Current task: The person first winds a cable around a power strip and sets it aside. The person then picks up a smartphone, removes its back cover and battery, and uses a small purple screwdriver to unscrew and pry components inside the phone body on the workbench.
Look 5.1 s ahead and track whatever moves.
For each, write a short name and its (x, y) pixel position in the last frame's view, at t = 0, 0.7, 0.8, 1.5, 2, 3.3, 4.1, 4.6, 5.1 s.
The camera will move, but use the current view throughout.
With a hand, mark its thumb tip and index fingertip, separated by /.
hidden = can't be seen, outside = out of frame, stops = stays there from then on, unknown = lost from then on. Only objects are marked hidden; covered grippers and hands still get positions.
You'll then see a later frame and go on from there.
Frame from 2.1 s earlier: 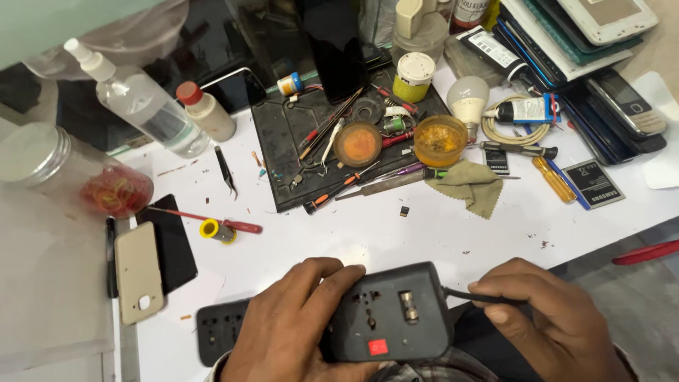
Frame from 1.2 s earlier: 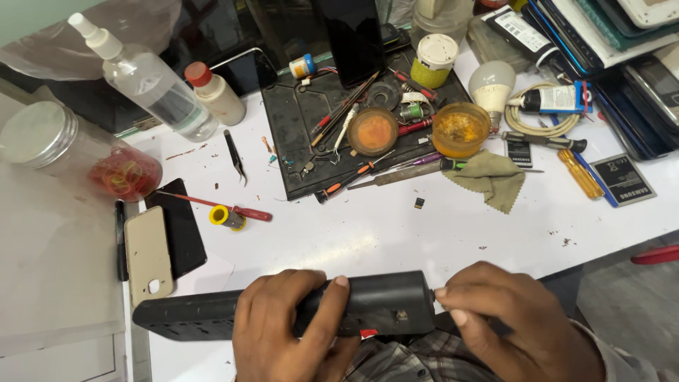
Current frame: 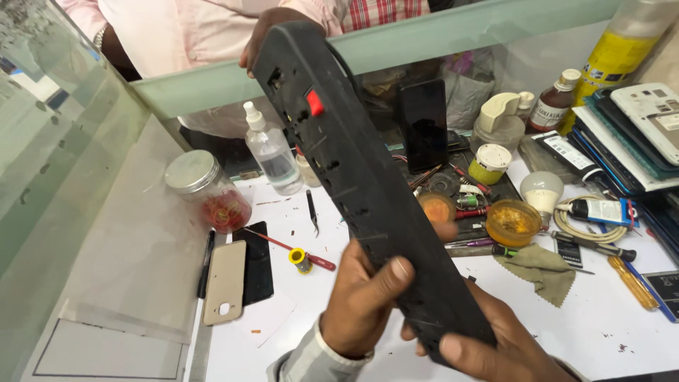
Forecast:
black power strip with cable: (373, 196) (365, 170) (397, 224) (493, 297) (357, 222) (418, 337) (360, 247) (474, 278) (378, 256)
left hand: (396, 254)/(424, 218) (360, 239)/(338, 199) (371, 279)/(351, 243) (358, 341)/(379, 279) (324, 253)/(322, 226) (350, 346)/(375, 317) (335, 269)/(336, 250) (395, 332)/(406, 285) (343, 282)/(352, 251)
right hand: (458, 338)/(424, 294) (515, 376)/(507, 366) (530, 355)/(518, 337) (468, 237)/(456, 236) (504, 360)/(480, 325) (484, 245)/(468, 237) (489, 351)/(468, 327) (429, 273)/(413, 263) (521, 346)/(501, 320)

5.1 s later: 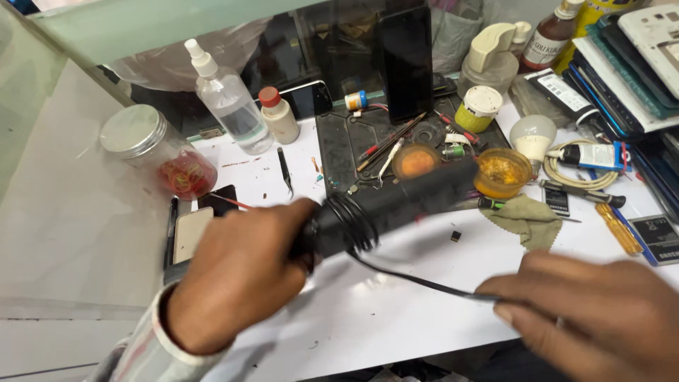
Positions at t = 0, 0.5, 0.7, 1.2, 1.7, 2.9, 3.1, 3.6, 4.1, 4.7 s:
black power strip with cable: (345, 223) (461, 278) (390, 196) (361, 298) (386, 160) (341, 158) (345, 186) (425, 243) (361, 181) (443, 237)
left hand: (304, 256)/(315, 219) (373, 341)/(376, 296) (345, 272)/(339, 227) (322, 312)/(342, 288) (357, 224)/(356, 180) (321, 212)/(317, 183) (311, 229)/(308, 193) (346, 298)/(364, 251) (323, 236)/(316, 197) (369, 301)/(380, 255)
right hand: (505, 316)/(484, 287) (425, 282)/(405, 277) (426, 325)/(409, 311) (480, 283)/(460, 264) (403, 235)/(395, 240) (429, 263)/(410, 263) (470, 277)/(460, 263) (425, 202)/(397, 195) (441, 306)/(426, 274) (394, 234)/(384, 236)

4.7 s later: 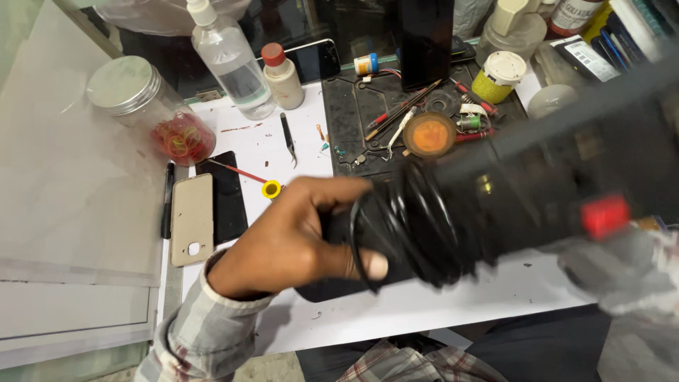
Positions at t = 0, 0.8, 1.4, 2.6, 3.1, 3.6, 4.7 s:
black power strip with cable: (467, 207) (313, 102) (322, 139) (354, 111) outside hidden hidden
left hand: (384, 271)/(396, 224) (348, 159)/(328, 127) (367, 203)/(355, 155) (315, 193)/(335, 162) (356, 204)/(353, 195) (337, 195)/(332, 191) (268, 276)/(264, 276)
right hand: (409, 204)/(397, 207) (403, 258)/(371, 266) (362, 284)/(349, 304) (386, 171)/(371, 167) outside/(295, 38) outside (534, 247)/(538, 254)

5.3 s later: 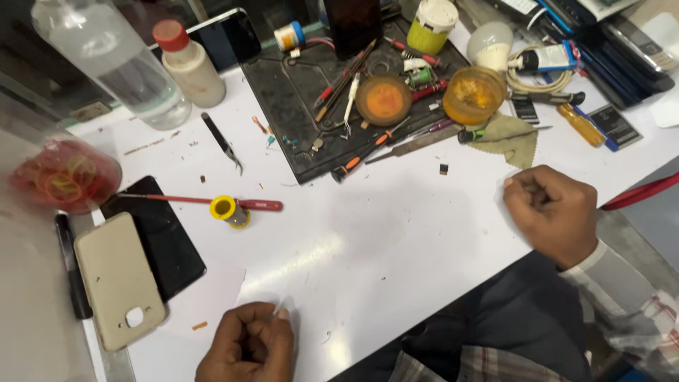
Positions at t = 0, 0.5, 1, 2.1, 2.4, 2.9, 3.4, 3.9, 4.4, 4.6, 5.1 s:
silver smartphone without back cover: (221, 40) (221, 40) (221, 40) (221, 40) (221, 40) (221, 40) (221, 40) (221, 40) (222, 41) (225, 46) (283, 24)
right hand: (509, 181)/(516, 183) (497, 211)/(509, 215) (505, 218)/(522, 222) (504, 171)/(517, 179) (500, 174)/(515, 184) (485, 186)/(508, 194) (490, 187)/(509, 190) (398, 143)/(399, 110) (241, 43)/(228, 6) (238, 42)/(238, 25) (327, 30)/(338, 17)

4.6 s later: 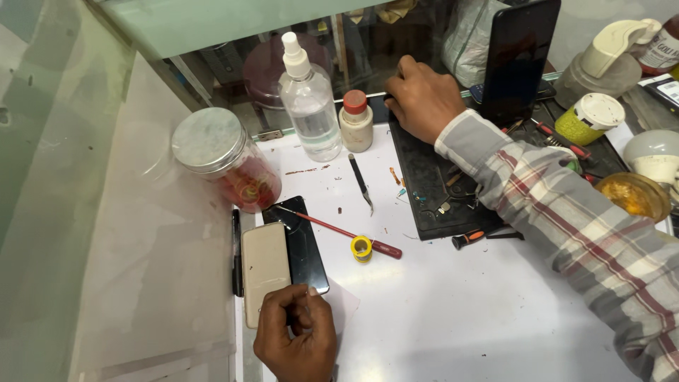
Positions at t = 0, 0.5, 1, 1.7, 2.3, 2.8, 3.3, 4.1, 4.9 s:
silver smartphone without back cover: (379, 107) (446, 116) (452, 304) (454, 315) (454, 311) (445, 323) (447, 320) (459, 321) (459, 314)
left hand: (313, 294)/(306, 292) (315, 289)/(302, 283) (414, 315)/(404, 284) (480, 337)/(420, 283) (482, 343)/(435, 285) (461, 357)/(440, 291) (419, 326)/(426, 302) (419, 340)/(405, 297) (433, 356)/(404, 283)
right hand: (390, 105)/(395, 93) (482, 127)/(494, 116) (502, 312)/(494, 311) (492, 364)/(493, 342) (502, 365)/(484, 316) outside/(481, 313) (468, 376)/(480, 308) (525, 324)/(513, 296) (524, 275)/(513, 253)

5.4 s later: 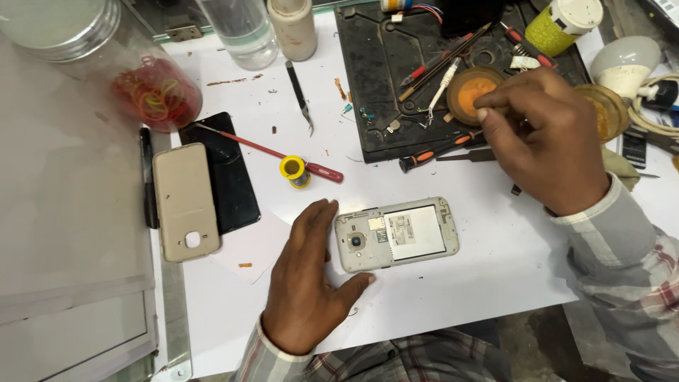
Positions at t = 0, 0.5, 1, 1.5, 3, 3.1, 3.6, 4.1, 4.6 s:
small purple screwdriver: (527, 141) (527, 141) (527, 141) (527, 141) (527, 141) (527, 141) (527, 141) (532, 152) (534, 153)
right hand: (485, 116)/(492, 111) (468, 127)/(477, 131) (438, 159)/(446, 150) (548, 151)/(546, 137) (473, 71)/(470, 51) (494, 116)/(491, 105) (540, 155)/(534, 139) (541, 155)/(539, 141) (540, 162)/(540, 145)

